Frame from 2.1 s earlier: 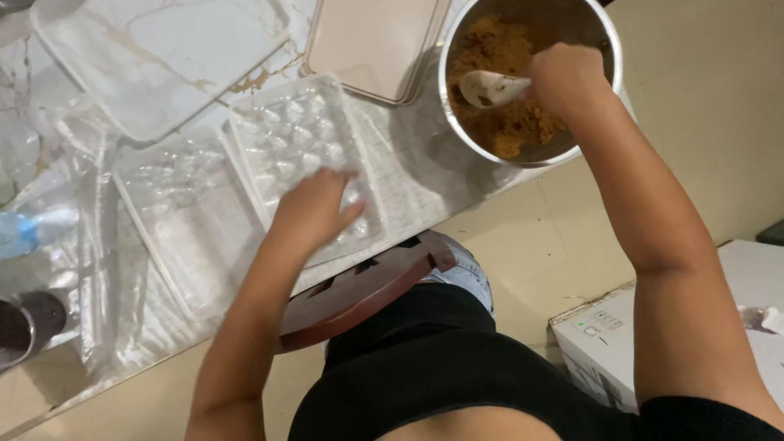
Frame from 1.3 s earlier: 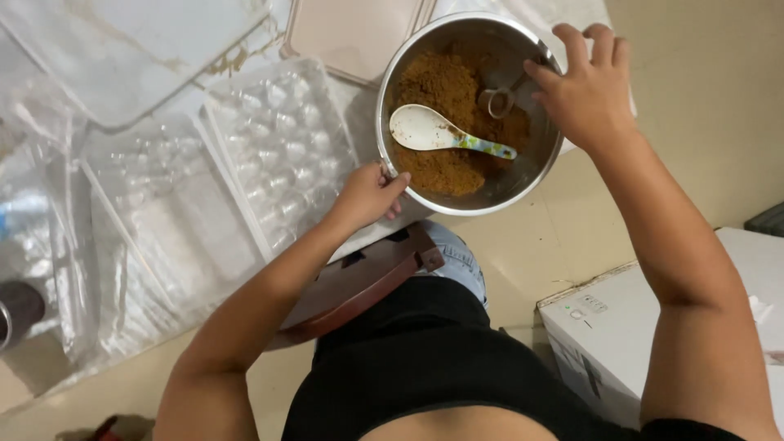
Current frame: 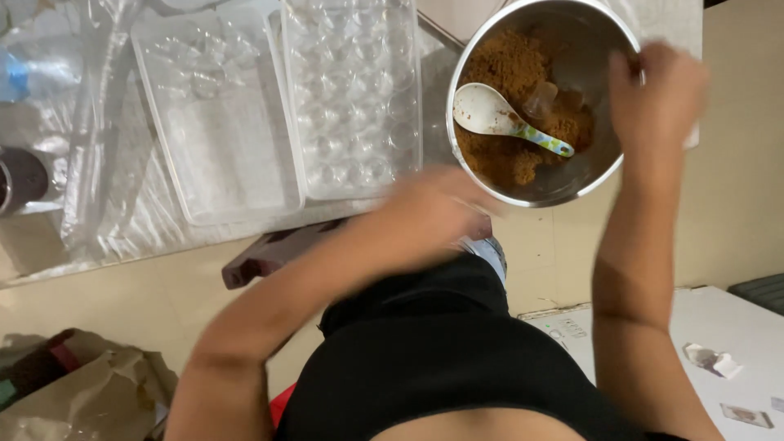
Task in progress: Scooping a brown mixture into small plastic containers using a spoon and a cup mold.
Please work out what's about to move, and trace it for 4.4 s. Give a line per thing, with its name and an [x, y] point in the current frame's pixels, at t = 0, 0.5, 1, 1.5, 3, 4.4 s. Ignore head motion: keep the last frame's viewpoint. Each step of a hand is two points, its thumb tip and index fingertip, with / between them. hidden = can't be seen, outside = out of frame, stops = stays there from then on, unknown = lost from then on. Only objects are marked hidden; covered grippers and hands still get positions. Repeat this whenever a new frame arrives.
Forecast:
white rice paddle with patterned handle: [506, 119] [506, 119] [506, 119] [506, 119] [506, 119] [530, 177]
left hand: [464, 236]/[483, 234] [576, 297]/[608, 281] [588, 269]/[598, 268] [586, 299]/[617, 299] [361, 179]/[363, 166] [461, 130]/[449, 86]
right hand: [621, 67]/[631, 72] outside [531, 44]/[539, 41] [583, 46]/[568, 59] [535, 127]/[540, 121] [574, 204]/[537, 168]

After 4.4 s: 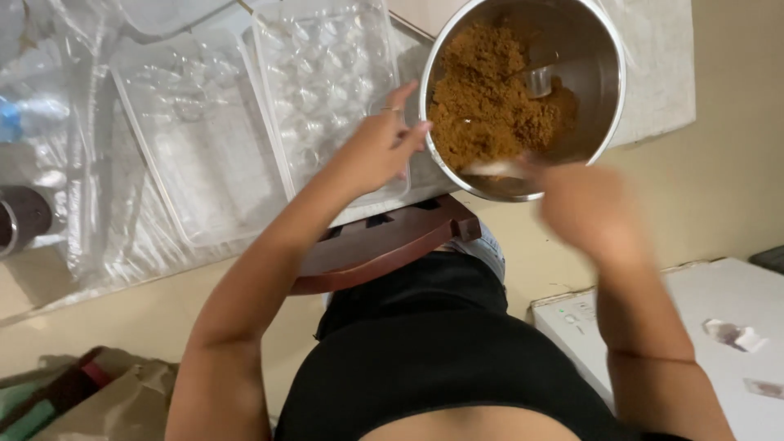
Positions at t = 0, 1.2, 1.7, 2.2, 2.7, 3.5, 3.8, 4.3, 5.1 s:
white rice paddle with patterned handle: [514, 169] [495, 84] [516, 15] [517, 101] stops
small gold spoon: [537, 64] [537, 64] [537, 64] [509, 54] [527, 113] [506, 149] [509, 151] [499, 164] [501, 159]
left hand: [435, 129]/[420, 85] [434, 121]/[421, 70] [433, 118]/[420, 70] [428, 108]/[423, 69] [376, 134]/[374, 131] [360, 189]/[378, 166] [383, 185]/[394, 173] [383, 178]/[389, 174] [377, 186]/[382, 151]
right hand: [561, 193]/[522, 158] [532, 104]/[533, 110] [527, 2]/outside [530, 35]/[540, 36] [526, 113]/[533, 105] [526, 145]/[524, 145] [529, 148]/[527, 148] [519, 161]/[518, 158] [529, 155]/[528, 155]

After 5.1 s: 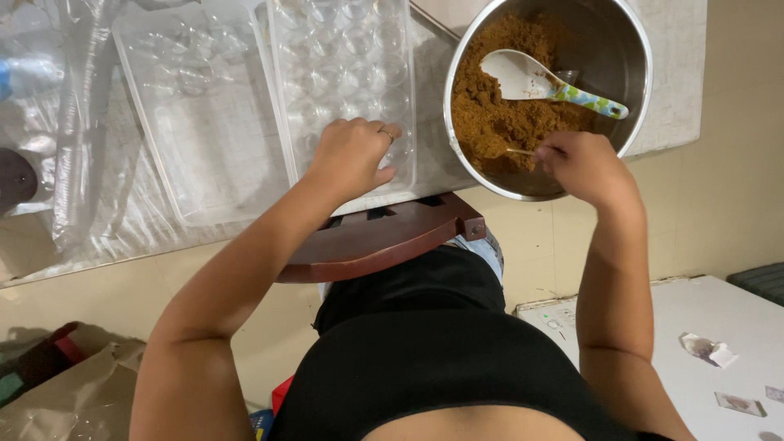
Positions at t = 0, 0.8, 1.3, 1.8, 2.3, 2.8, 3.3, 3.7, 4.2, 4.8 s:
small gold spoon: [517, 152] [507, 158] [567, 137] [519, 150] [519, 150] [519, 150] [519, 150] [519, 150] [519, 150] [503, 147]
clear plastic cup mold: [566, 78] [566, 78] [566, 78] [566, 78] [581, 87] [482, 157] [477, 127] [564, 116] [528, 120] [520, 95]
small clear plastic cup: [394, 170] [459, 150] [413, 140] [412, 137] [437, 153] [450, 165] [441, 136] [464, 144] [394, 172] [401, 178]
left hand: [386, 171]/[394, 136] [462, 172]/[464, 132] [422, 163]/[426, 123] [418, 158]/[420, 115] [437, 177]/[445, 124] [469, 190]/[483, 139] [471, 156]/[479, 99] [456, 170]/[470, 114] [384, 189]/[410, 167] [389, 197]/[407, 170]
right hand: [542, 151]/[540, 152] [539, 170]/[519, 154] [594, 147]/[585, 141] [604, 68]/[587, 53] [588, 106]/[590, 98] [500, 177]/[499, 174] [492, 147]/[492, 142] [593, 130]/[587, 132] [531, 126]/[535, 114] [517, 161]/[514, 147]

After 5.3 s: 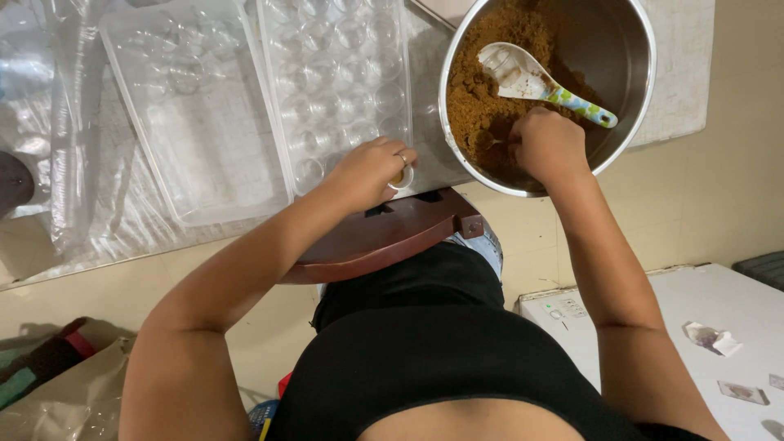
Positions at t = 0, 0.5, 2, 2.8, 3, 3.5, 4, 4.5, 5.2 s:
small gold spoon: [503, 142] [505, 141] [534, 124] [526, 140] [558, 127] [551, 94] [526, 116] [574, 106] [542, 158]
small clear plastic cup: hidden hidden hidden [362, 140] [424, 116] [403, 112] [411, 119] [464, 111] [450, 115]
left hand: [390, 194]/[410, 165] [387, 179]/[400, 164] [354, 185]/[372, 163] [379, 160]/[381, 121] [438, 139]/[441, 91] [407, 134]/[413, 81] [417, 142]/[423, 91] [472, 134]/[486, 59] [449, 143]/[450, 63]
right hand: [520, 147]/[515, 142] [520, 149]/[519, 136] [543, 125]/[544, 121] [545, 140]/[540, 134] [582, 127]/[578, 121] [557, 96]/[559, 94] [540, 119]/[542, 117] [592, 106]/[592, 102] [533, 167]/[547, 165]

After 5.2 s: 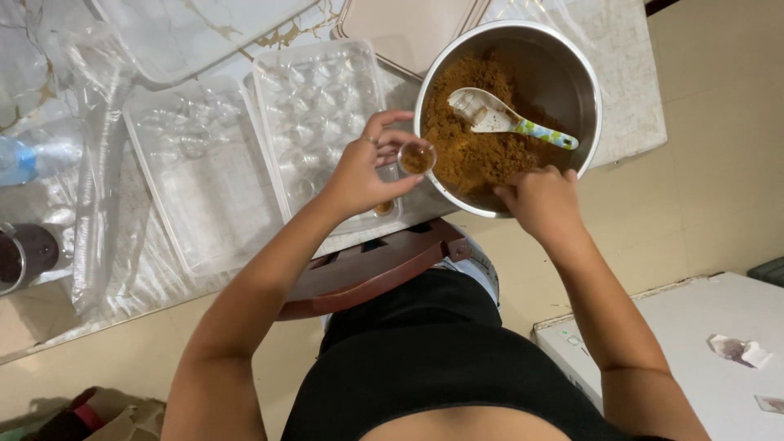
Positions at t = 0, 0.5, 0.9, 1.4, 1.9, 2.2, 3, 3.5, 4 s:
small gold spoon: [501, 185] [488, 175] [488, 175] [488, 175] [488, 175] [488, 175] [479, 174] stops
clear plastic cup mold: [486, 119] [473, 110] [438, 146] [461, 129] [517, 126] [480, 140] [473, 135] stops
small clear plastic cup: [415, 157] [410, 164] [408, 157] [434, 146] [435, 152] [346, 162] [350, 208] stops
left hand: [418, 180]/[409, 115] [416, 187]/[411, 134] [424, 175]/[419, 113] [451, 154]/[449, 109] [441, 174]/[423, 120] [362, 181]/[364, 143] [340, 221]/[356, 197] [338, 224]/[358, 200] [319, 227]/[331, 201]
right hand: [502, 194]/[515, 191] [482, 116]/[468, 108] [455, 166]/[455, 158] [458, 154]/[460, 143] [523, 137]/[525, 133] [496, 159]/[502, 140] [495, 179]/[489, 159] [494, 180]/[490, 159] [502, 176]/[497, 169]

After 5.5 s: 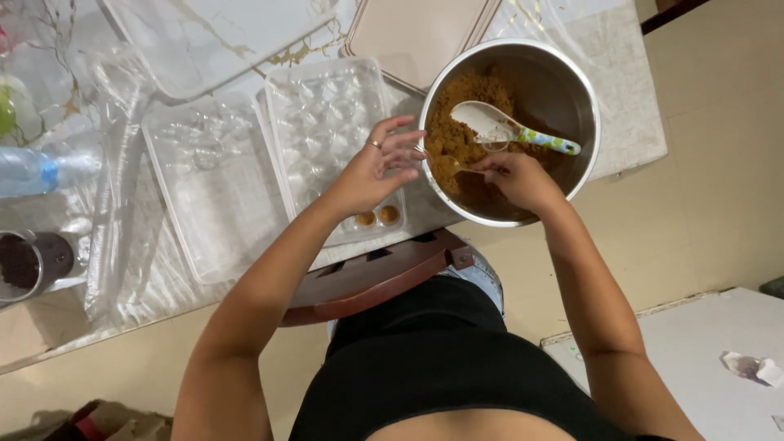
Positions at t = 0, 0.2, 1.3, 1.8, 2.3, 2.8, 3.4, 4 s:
small gold spoon: [472, 170] [490, 166] [497, 166] [491, 167] [485, 168] hidden hidden hidden
clear plastic cup mold: [495, 137] [495, 137] [495, 137] [495, 137] [495, 137] [488, 166] [468, 174] [457, 216]
small clear plastic cup: [404, 157] [421, 151] [421, 148] [430, 152] [425, 146] [430, 159] [431, 174] [439, 175]
left hand: [412, 174]/[411, 119] [422, 173]/[422, 107] [423, 166]/[415, 119] [427, 173]/[413, 117] [420, 169]/[420, 129] [422, 177]/[431, 134] [442, 200]/[452, 154] [436, 189]/[445, 149]
right hand: [487, 176]/[477, 168] [505, 174]/[497, 166] [508, 166]/[510, 154] [487, 152]/[465, 131] [491, 150]/[500, 135] [485, 168]/[483, 159] [489, 167]/[492, 143] [460, 200]/[461, 199]

